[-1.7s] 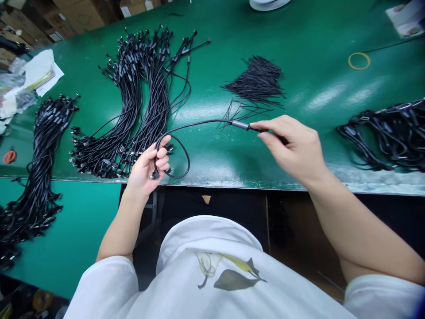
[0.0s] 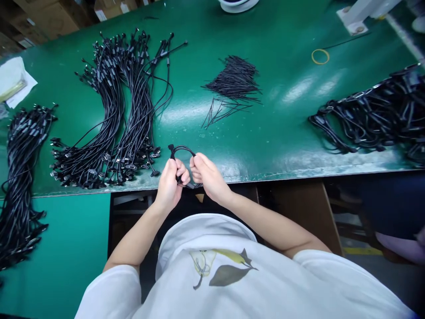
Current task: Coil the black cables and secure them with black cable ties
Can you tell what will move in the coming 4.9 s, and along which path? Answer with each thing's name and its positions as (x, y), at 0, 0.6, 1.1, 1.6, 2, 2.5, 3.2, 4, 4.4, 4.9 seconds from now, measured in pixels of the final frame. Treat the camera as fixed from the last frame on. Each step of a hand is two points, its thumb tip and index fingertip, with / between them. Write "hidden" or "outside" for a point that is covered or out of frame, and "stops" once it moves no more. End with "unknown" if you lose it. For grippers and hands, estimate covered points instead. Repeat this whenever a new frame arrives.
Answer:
black cable: (183, 161) (174, 161) (186, 166) (198, 169) (201, 172) (202, 166) (207, 169) (196, 191) (198, 196) (199, 195)
left hand: (172, 155)/(178, 168) (174, 155)/(179, 150) (194, 161)/(192, 163) (191, 162)/(208, 176) (191, 158)/(212, 180) (214, 173)/(212, 175) (209, 193)/(214, 179) (201, 201)/(208, 193) (208, 182)/(208, 191) (212, 180)/(211, 193)
right hand: (192, 156)/(191, 168) (173, 183)/(179, 154) (188, 163)/(191, 153) (192, 150)/(188, 158) (201, 157)/(198, 165) (203, 155)/(192, 144) (209, 148)/(209, 160) (203, 192)/(192, 179) (210, 183)/(216, 187) (208, 180)/(213, 181)

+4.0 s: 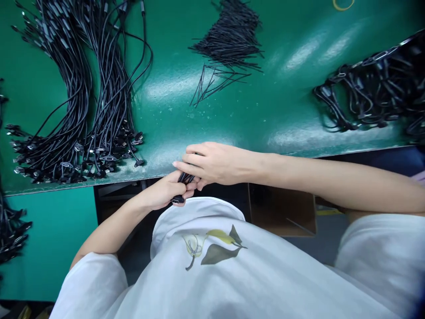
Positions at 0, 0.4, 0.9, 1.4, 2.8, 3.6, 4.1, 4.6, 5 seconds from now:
black cable: (184, 183) (186, 188) (188, 185) (186, 128) (189, 175) (183, 164) (173, 169) (169, 145) (313, 92)
black cable tie: hidden hidden hidden (240, 76) hidden hidden (176, 164) hidden hidden
left hand: (189, 193)/(196, 184) (197, 172)/(197, 181) (201, 169)/(200, 182) (189, 134)/(187, 149) (202, 167)/(196, 169) (185, 167)/(194, 166) (174, 169)/(173, 171) (184, 167)/(175, 150) (101, 137)/(101, 126)
right hand: (192, 182)/(178, 169) (198, 173)/(205, 176) (197, 169)/(203, 169) (247, 71)/(248, 75) (198, 172)/(202, 167) (185, 158)/(191, 164) (177, 156)/(183, 163) (178, 158)/(176, 140) (307, 106)/(302, 106)

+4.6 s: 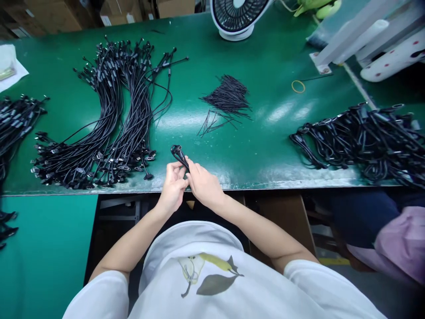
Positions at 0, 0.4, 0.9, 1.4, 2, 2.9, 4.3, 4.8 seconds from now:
black cable: (182, 160) (290, 139) (291, 148) stops
black cable: hidden hidden hidden (132, 102) (173, 168) (175, 167) (183, 184) (187, 186)
left hand: (191, 181)/(185, 165) (126, 148)/(127, 139) (119, 139)/(122, 140) (71, 167)/(78, 170) (158, 178)/(167, 184) (173, 169)/(178, 172) (182, 176)/(195, 181) (190, 176)/(195, 190)
right hand: (186, 174)/(185, 159) (287, 147)/(284, 147) (199, 133)/(195, 120) (194, 36)/(192, 39) (185, 154)/(191, 150) (185, 192)/(189, 193) (178, 166)/(180, 171) (180, 160)/(183, 155)

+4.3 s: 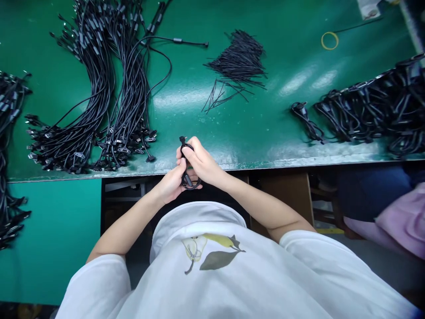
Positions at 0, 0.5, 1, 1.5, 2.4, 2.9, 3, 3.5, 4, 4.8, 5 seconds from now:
black cable: (187, 166) (193, 168) (197, 176) (205, 162) (199, 132) (202, 138) (206, 138) (213, 153) (206, 156) (197, 143) (183, 166)
black cable tie: hidden hidden hidden hidden (239, 99) (233, 120) (211, 141) hidden hidden hidden hidden
left hand: (186, 158)/(200, 163) (195, 157)/(201, 172) (206, 159)/(205, 170) (214, 155)/(213, 167) (203, 134)/(203, 142) (208, 140)/(206, 139) (210, 141)/(209, 140) (211, 159)/(202, 167) (215, 162)/(200, 167) (199, 160)/(201, 160) (177, 142)/(187, 141)
right hand: (182, 147)/(184, 153) (184, 140)/(187, 134) (188, 125)/(188, 135) (202, 123)/(199, 125) (246, 103)/(246, 104) (234, 122)/(231, 122) (220, 141)/(216, 140) (205, 167)/(204, 166) (197, 169)/(211, 168) (194, 138)/(195, 144) (184, 163)/(187, 164)

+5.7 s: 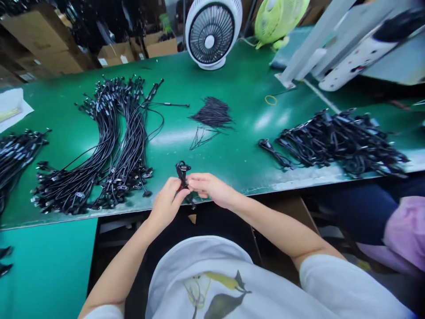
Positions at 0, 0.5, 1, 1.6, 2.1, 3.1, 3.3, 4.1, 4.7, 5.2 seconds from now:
black cable: (184, 179) (188, 173) (188, 173) (194, 171) (193, 175) (200, 176) (197, 176) (239, 163) (271, 152) (271, 152)
left hand: (187, 188)/(190, 183) (183, 175)/(194, 164) (183, 169)/(180, 155) (197, 167)/(195, 158) (200, 150)/(190, 162) (193, 168)/(190, 159) (188, 172)/(193, 163) (131, 177)/(125, 171) (124, 173)/(130, 181) (100, 201)/(109, 204)
right hand: (186, 181)/(189, 191) (186, 183)/(186, 170) (204, 173)/(195, 167) (209, 171)/(202, 168) (198, 173)/(197, 163) (201, 180)/(203, 172) (194, 179)/(197, 173) unknown

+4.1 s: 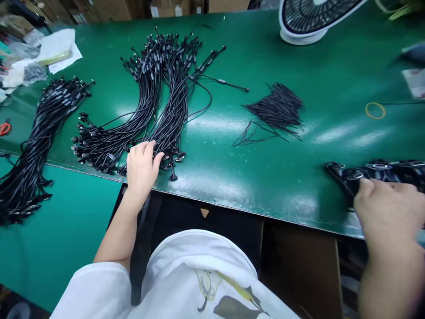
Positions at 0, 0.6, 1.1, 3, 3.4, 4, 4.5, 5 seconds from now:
black cable: (290, 179) (342, 181) stops
black cable: hidden (166, 137) (160, 137) outside outside (193, 155) (210, 184) (203, 185)
left hand: (163, 156)/(158, 147) (162, 153)/(165, 163) (132, 174)/(139, 179) (51, 173)/(67, 186) (47, 161)/(64, 162) (145, 165)/(149, 175) (205, 188)/(206, 190) (200, 179)/(197, 199)

